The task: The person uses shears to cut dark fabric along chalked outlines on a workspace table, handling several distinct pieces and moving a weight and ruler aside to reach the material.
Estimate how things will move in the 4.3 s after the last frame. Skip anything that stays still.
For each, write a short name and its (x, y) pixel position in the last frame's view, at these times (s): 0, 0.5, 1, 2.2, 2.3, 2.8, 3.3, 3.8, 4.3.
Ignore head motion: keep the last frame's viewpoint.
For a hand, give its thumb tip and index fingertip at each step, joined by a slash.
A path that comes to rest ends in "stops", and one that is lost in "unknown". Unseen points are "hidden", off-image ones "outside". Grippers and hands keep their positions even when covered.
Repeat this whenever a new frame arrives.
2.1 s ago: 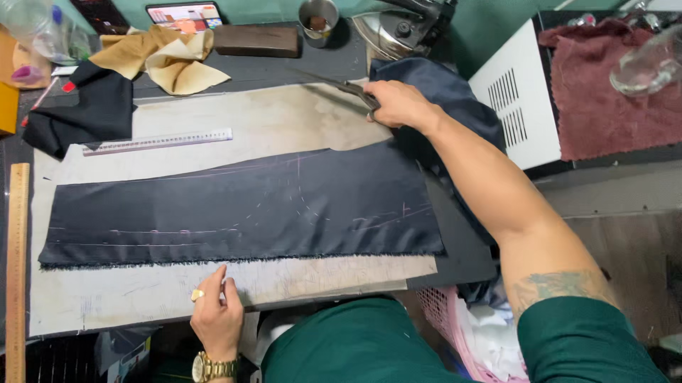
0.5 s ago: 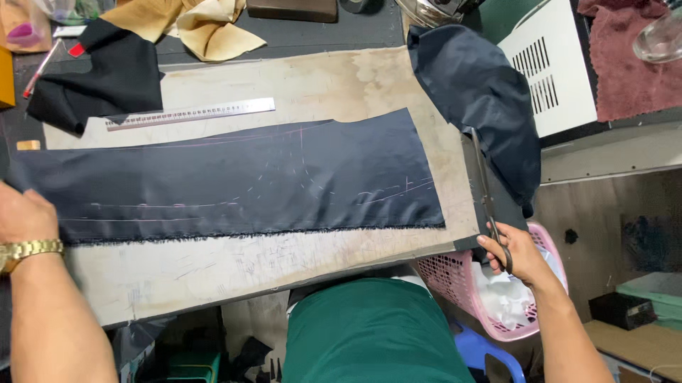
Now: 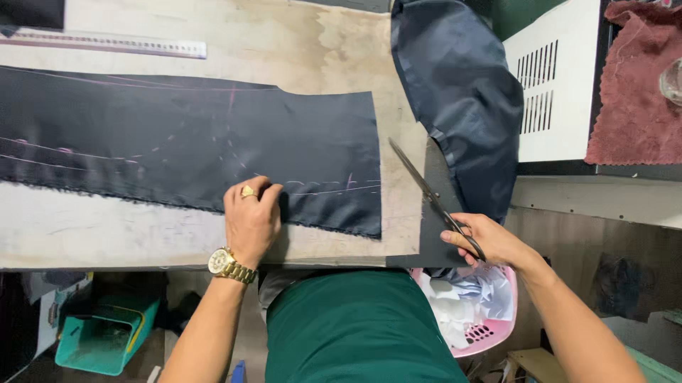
large tailor's shears: (435, 199) (452, 199) (453, 191) (426, 175) (425, 174) (415, 178) (411, 179) (397, 181) (381, 184)
long chalk-marked dark fabric: (160, 140) (189, 139) (189, 149) (212, 163) (211, 163) (215, 162) stops
left hand: (269, 199)/(277, 189) (348, 201)/(341, 190) (350, 217)/(314, 204) stops
right hand: (443, 240)/(440, 224) (473, 231)/(466, 222) (492, 220)/(473, 214) (468, 193)/(457, 189) (467, 193)/(459, 189) (453, 197)/(440, 192) (450, 200)/(444, 194) (435, 205)/(430, 193) (416, 209)/(415, 197)

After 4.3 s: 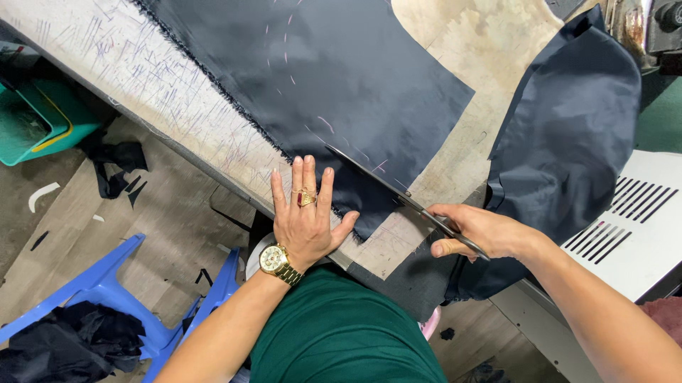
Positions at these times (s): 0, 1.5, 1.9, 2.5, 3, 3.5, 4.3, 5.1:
large tailor's shears: (408, 200) (386, 189) (379, 191) (362, 186) (348, 180) (341, 186) (326, 183) (303, 174)
long chalk-marked dark fabric: (266, 48) (258, 38) (257, 36) (252, 36) (250, 30) (229, 2) outside outside
left hand: (354, 209)/(330, 167) (321, 183)/(290, 136) (321, 182)/(291, 135) (320, 181)/(290, 135) (318, 181)/(288, 135) (299, 171)/(272, 129) (268, 128)/(246, 76) (268, 126)/(245, 77)
right hand: (425, 252)/(428, 237) (404, 247)/(409, 231) (394, 245)/(399, 232) (371, 240)/(377, 228) (355, 236)/(361, 222) (340, 245)/(351, 228) (317, 243)/(331, 230) (285, 225)/(303, 219)

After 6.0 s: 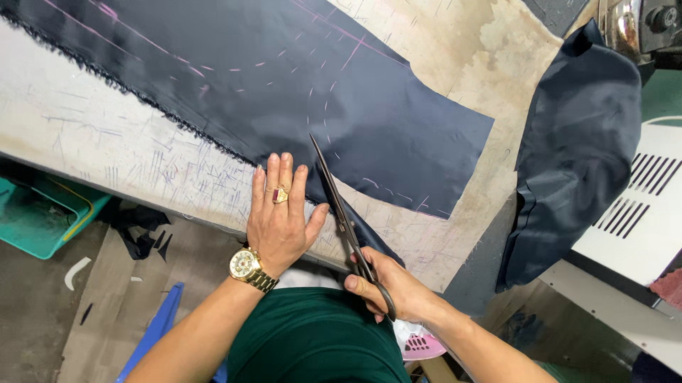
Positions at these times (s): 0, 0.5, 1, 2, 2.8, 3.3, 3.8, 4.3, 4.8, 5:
large tailor's shears: (347, 226) (337, 224) (331, 219) (311, 208) (292, 197) (283, 182) (280, 169) (282, 152) (289, 139) (287, 138)
long chalk-marked dark fabric: (213, 51) (215, 48) (222, 42) (200, 24) (195, 12) (186, 6) (188, 1) outside outside outside
left hand: (325, 202)/(303, 168) (316, 201)/(302, 168) (272, 177)/(288, 163) (247, 76)/(273, 70) (244, 76)/(270, 69) (245, 75)/(270, 67) (243, 72)/(270, 65) (245, 67)/(275, 59) (248, 63)/(277, 60) (249, 63)/(277, 60)
right hand: (344, 279)/(356, 275) (324, 273)/(336, 270) (317, 270)/(333, 270) (284, 256)/(296, 256) (252, 240)/(266, 241) (238, 215)/(252, 223) (232, 195)/(245, 206) (231, 176)/(244, 188) (240, 153)/(247, 168) (237, 155)/(243, 167)

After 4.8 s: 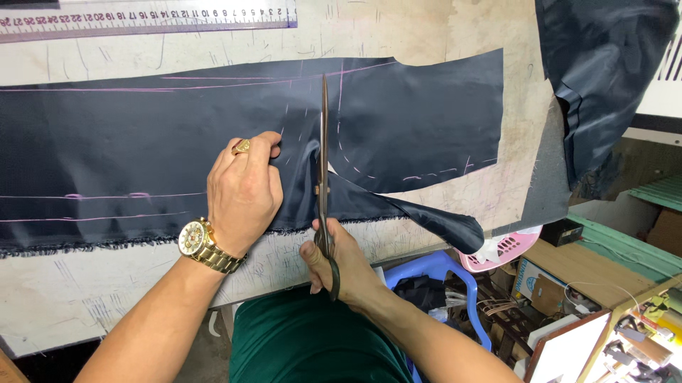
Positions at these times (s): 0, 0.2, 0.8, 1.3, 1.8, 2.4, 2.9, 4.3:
large tailor's shears: (324, 189) (322, 189) (319, 178) (446, 151) outside (499, 54) (478, 48) (440, 60)
long chalk-marked dark fabric: (186, 155) (183, 155) (187, 154) (199, 166) (240, 163) (209, 168) (212, 176) (218, 175)
left hand: (258, 159)/(279, 141) (259, 159)/(279, 141) (258, 159)/(279, 141) (339, 163)/(350, 148) (451, 106)/(454, 83) (444, 107)/(460, 87) (445, 105)/(463, 83) (457, 100)/(465, 85)
right hand: (300, 235)/(304, 229) (298, 236)/(301, 231) (296, 224)/(297, 221) (463, 208)/(450, 179) (506, 62)/(534, 22) (548, 91)/(514, 75) (540, 79)/(506, 71) (496, 103)/(495, 81)

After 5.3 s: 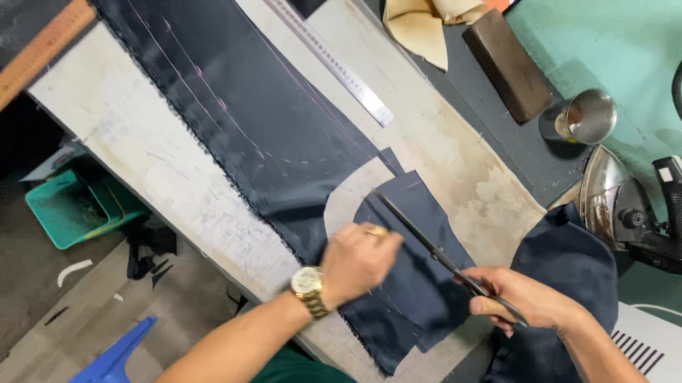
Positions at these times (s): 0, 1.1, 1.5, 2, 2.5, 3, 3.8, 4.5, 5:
large tailor's shears: (441, 256) (389, 204) (391, 194) (390, 192) (381, 189) (376, 190) (357, 191) (347, 197) (338, 203)
long chalk-marked dark fabric: (256, 117) (253, 101) (252, 101) (252, 103) (252, 103) (251, 102) (248, 104) stops
left hand: (387, 238)/(389, 245) (296, 204)/(291, 191) (295, 204)/(292, 193) (294, 203)/(292, 193) (295, 204)/(292, 192) (259, 191)/(235, 167) stops
right hand: (462, 303)/(463, 301) (424, 238)/(421, 240) (425, 228)/(427, 222) (424, 225)/(423, 216) (409, 222)/(419, 214) (408, 224)/(417, 214) (385, 228)/(390, 221) (367, 235)/(370, 227) (352, 244)/(371, 244)

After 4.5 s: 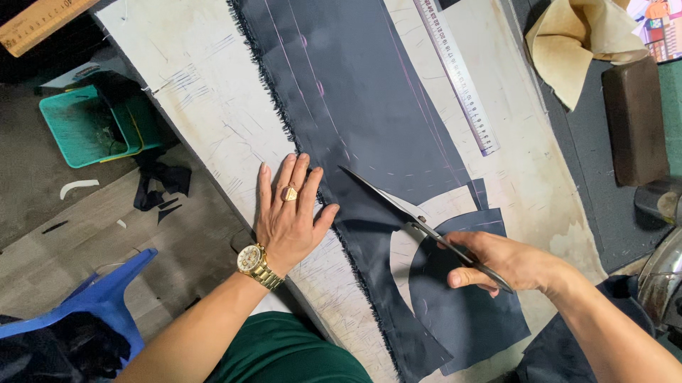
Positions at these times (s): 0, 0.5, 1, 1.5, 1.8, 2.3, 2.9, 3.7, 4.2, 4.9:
large tailor's shears: (422, 226) (414, 232) (401, 234) (385, 233) (382, 237) (366, 222) (350, 203) (328, 177) (316, 154) (318, 156)
long chalk-marked dark fabric: (352, 106) (351, 106) (349, 106) (348, 105) (344, 107) (344, 101) (343, 100) (337, 95) (334, 90) (338, 88)
left hand: (336, 200)/(319, 170) (334, 203)/(317, 167) (335, 202)/(317, 171) (333, 203)/(316, 171) (318, 188)/(292, 147) (309, 173)/(286, 126) (307, 172)/(284, 123) (302, 172)/(277, 121) (272, 106)/(240, 34) (192, 28)/outside
right hand: (445, 280)/(435, 259) (428, 287)/(439, 284) (411, 288)/(412, 275) (386, 287)/(398, 281) (386, 295)/(395, 286) (365, 277)/(369, 262) (342, 256)/(352, 246) (325, 232)/(333, 236) (308, 205)/(320, 212) (314, 204)/(322, 203)

